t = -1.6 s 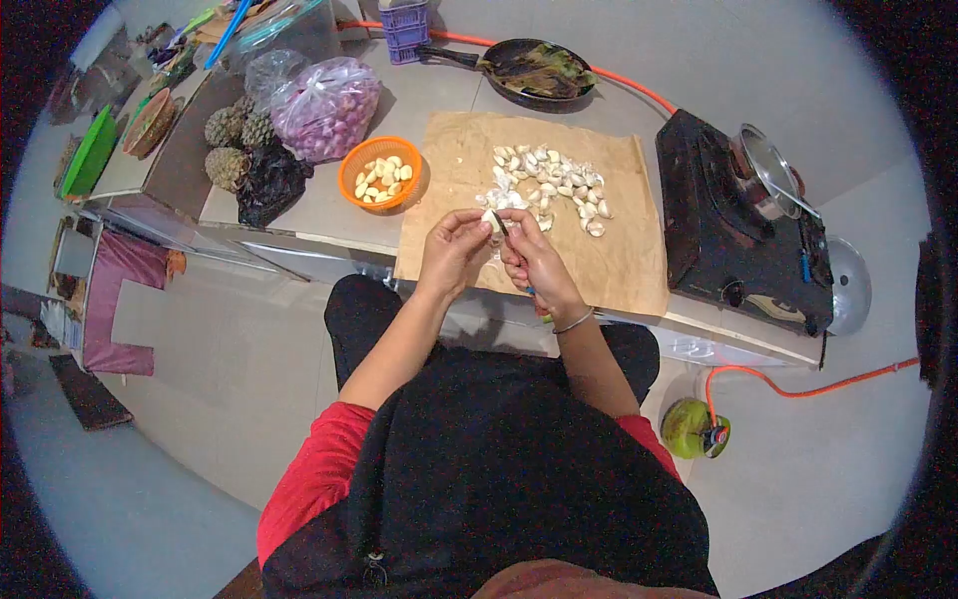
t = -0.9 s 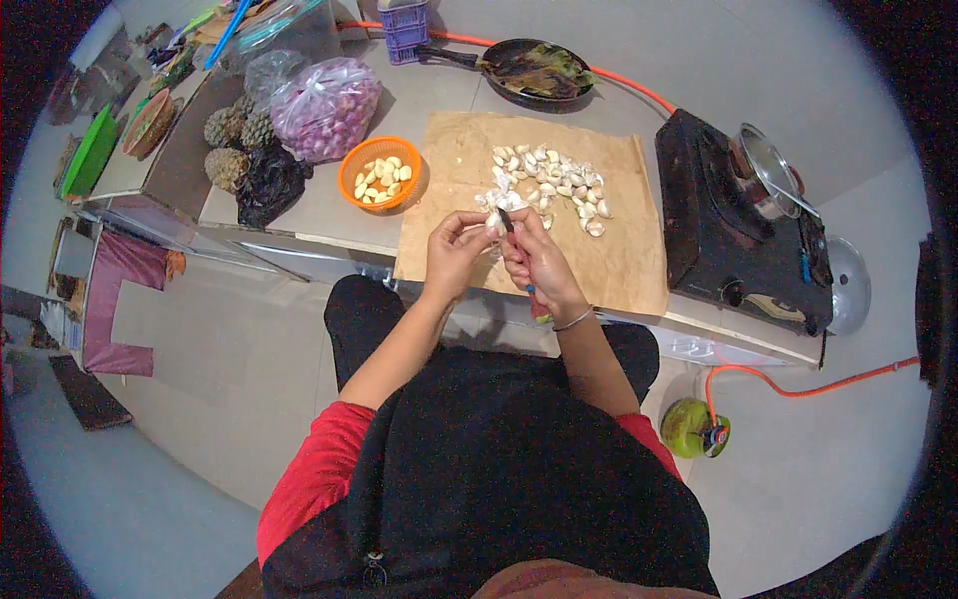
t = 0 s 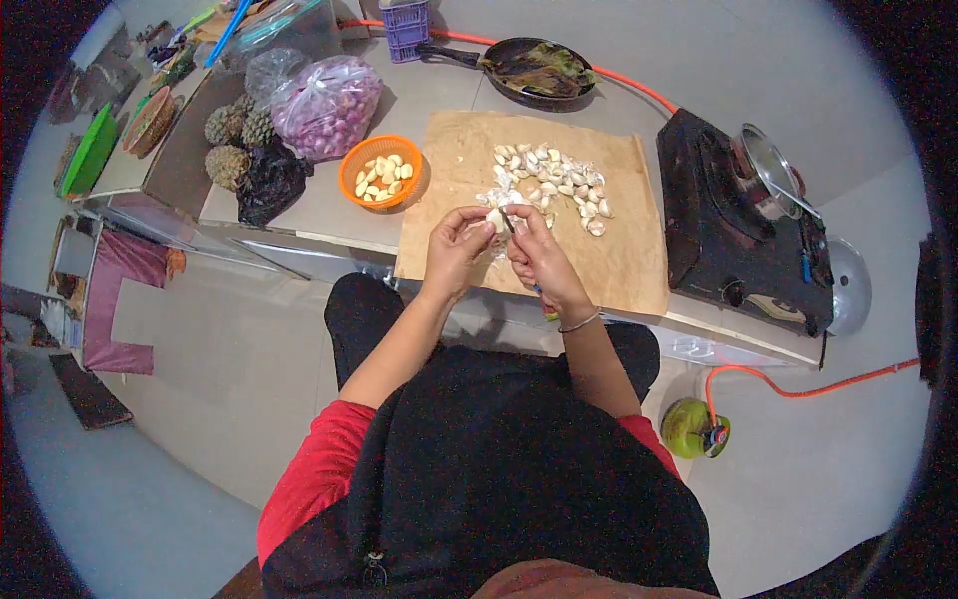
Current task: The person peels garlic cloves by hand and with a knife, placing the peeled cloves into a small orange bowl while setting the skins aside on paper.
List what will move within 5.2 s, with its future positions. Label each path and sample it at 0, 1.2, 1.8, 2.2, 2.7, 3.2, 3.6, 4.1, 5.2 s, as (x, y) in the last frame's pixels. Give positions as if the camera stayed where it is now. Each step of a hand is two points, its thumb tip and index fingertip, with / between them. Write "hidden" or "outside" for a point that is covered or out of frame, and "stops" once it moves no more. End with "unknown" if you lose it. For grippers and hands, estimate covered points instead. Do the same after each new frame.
right hand: (520, 226)/(505, 218) (532, 219)/(526, 208) (518, 223)/(502, 216) (518, 223)/(502, 215) (519, 226)/(501, 217) stops

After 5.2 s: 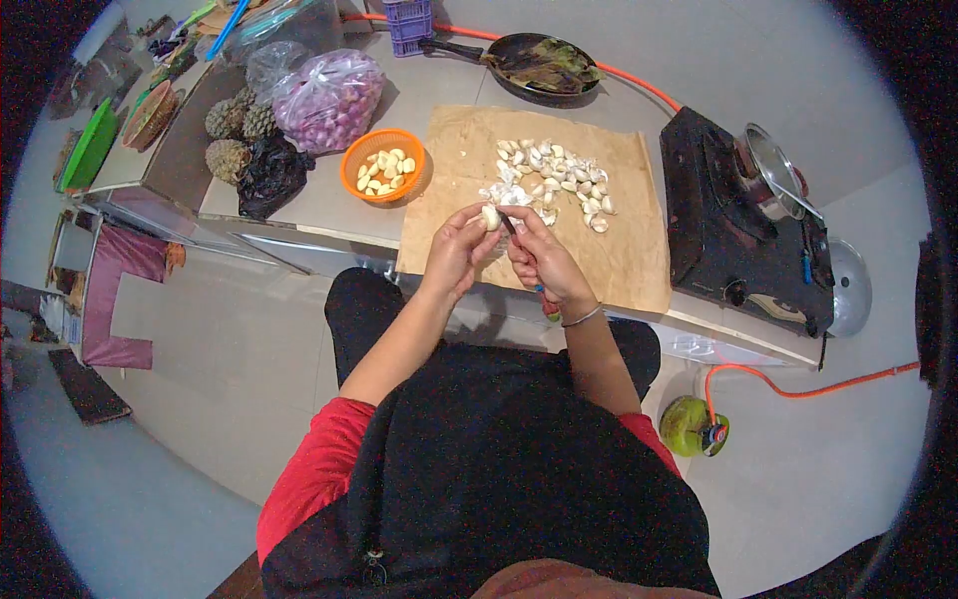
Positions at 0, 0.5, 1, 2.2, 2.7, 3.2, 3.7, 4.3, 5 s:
small paring knife: (512, 231) (516, 229) (514, 229) (517, 226) (525, 214) (512, 229) (515, 227) (531, 218) (514, 231)
right hand: (519, 226)/(500, 217) (523, 232)/(503, 217) (520, 236)/(504, 226) (524, 227)/(506, 218) (534, 223)/(525, 212) (516, 232)/(502, 216) (521, 230)/(506, 219) (538, 223)/(528, 215) (520, 222)/(504, 214)

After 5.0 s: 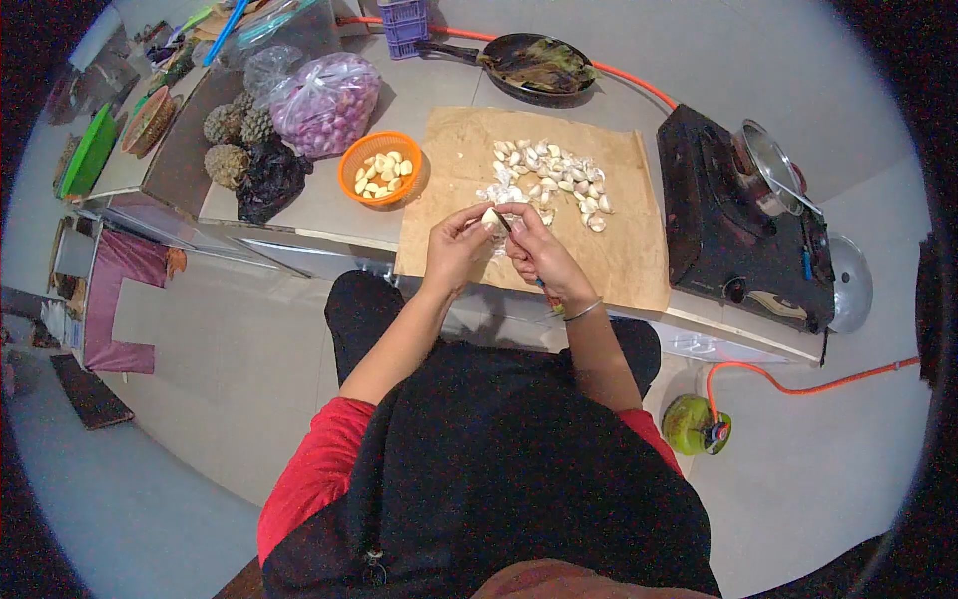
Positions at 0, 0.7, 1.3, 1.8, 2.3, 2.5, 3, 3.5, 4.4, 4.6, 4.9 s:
small paring knife: (510, 231) (535, 226) (531, 174) (534, 190) (517, 217) (511, 218) (507, 215) (510, 221) (508, 217) (509, 219) (513, 225)
large garlic clove: (489, 217) (484, 215) (387, 163) hidden hidden hidden hidden hidden hidden hidden hidden
small garlic clove: hidden hidden hidden (529, 206) (501, 200) (494, 206) (492, 207) (503, 219) (487, 211) stops
left hand: (492, 227)/(491, 207) (472, 218)/(485, 206) (399, 162)/(391, 150) (530, 215)/(523, 204) (490, 205)/(491, 196) (490, 210)/(490, 203) (492, 212)/(491, 207) (492, 217)/(502, 214) (479, 217)/(485, 200) stops
right hand: (517, 222)/(500, 214) (532, 224)/(531, 215) (542, 190)/(540, 183) (529, 216)/(540, 203) (520, 220)/(509, 203) (517, 226)/(507, 211) (511, 223)/(509, 212) (517, 223)/(516, 223) (511, 223)/(499, 212) stops

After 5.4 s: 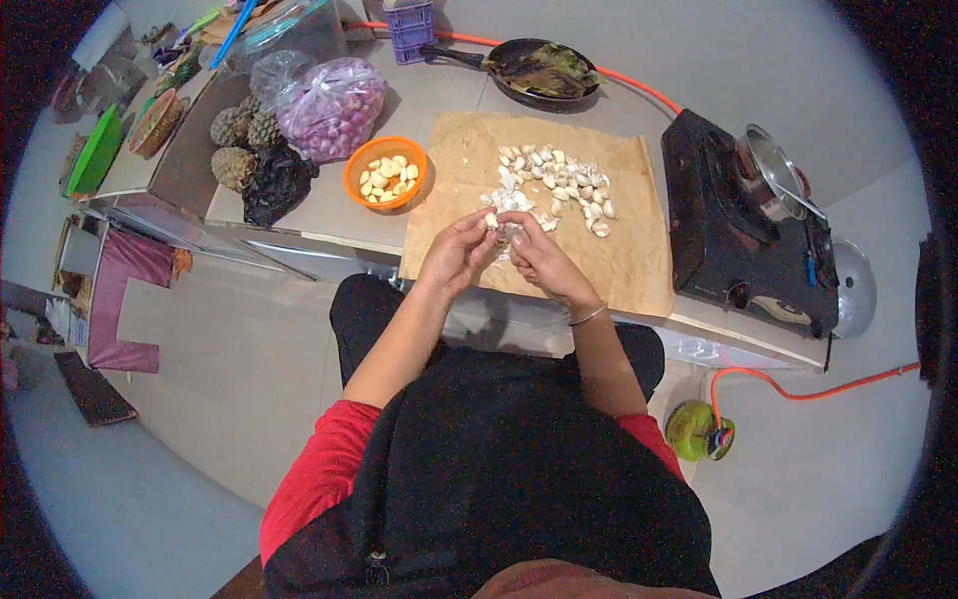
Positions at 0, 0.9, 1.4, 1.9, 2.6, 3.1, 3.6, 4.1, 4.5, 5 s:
small paring knife: (512, 229) (517, 239) (524, 219) (515, 227) (532, 210) (517, 225) (517, 227) (529, 223) (513, 234) (519, 232)
left hand: (482, 225)/(493, 212) (486, 226)/(498, 212) (493, 231)/(504, 224) (495, 230)/(497, 211) (493, 231)/(500, 224) (496, 230)/(495, 221) stops
right hand: (516, 234)/(501, 222) (524, 236)/(506, 226) (535, 229)/(526, 212) (518, 234)/(506, 223) (539, 223)/(531, 210) (521, 237)/(506, 224) (522, 230)/(508, 216) (531, 224)/(526, 213) (518, 233)/(507, 221) (526, 227)/(513, 224)

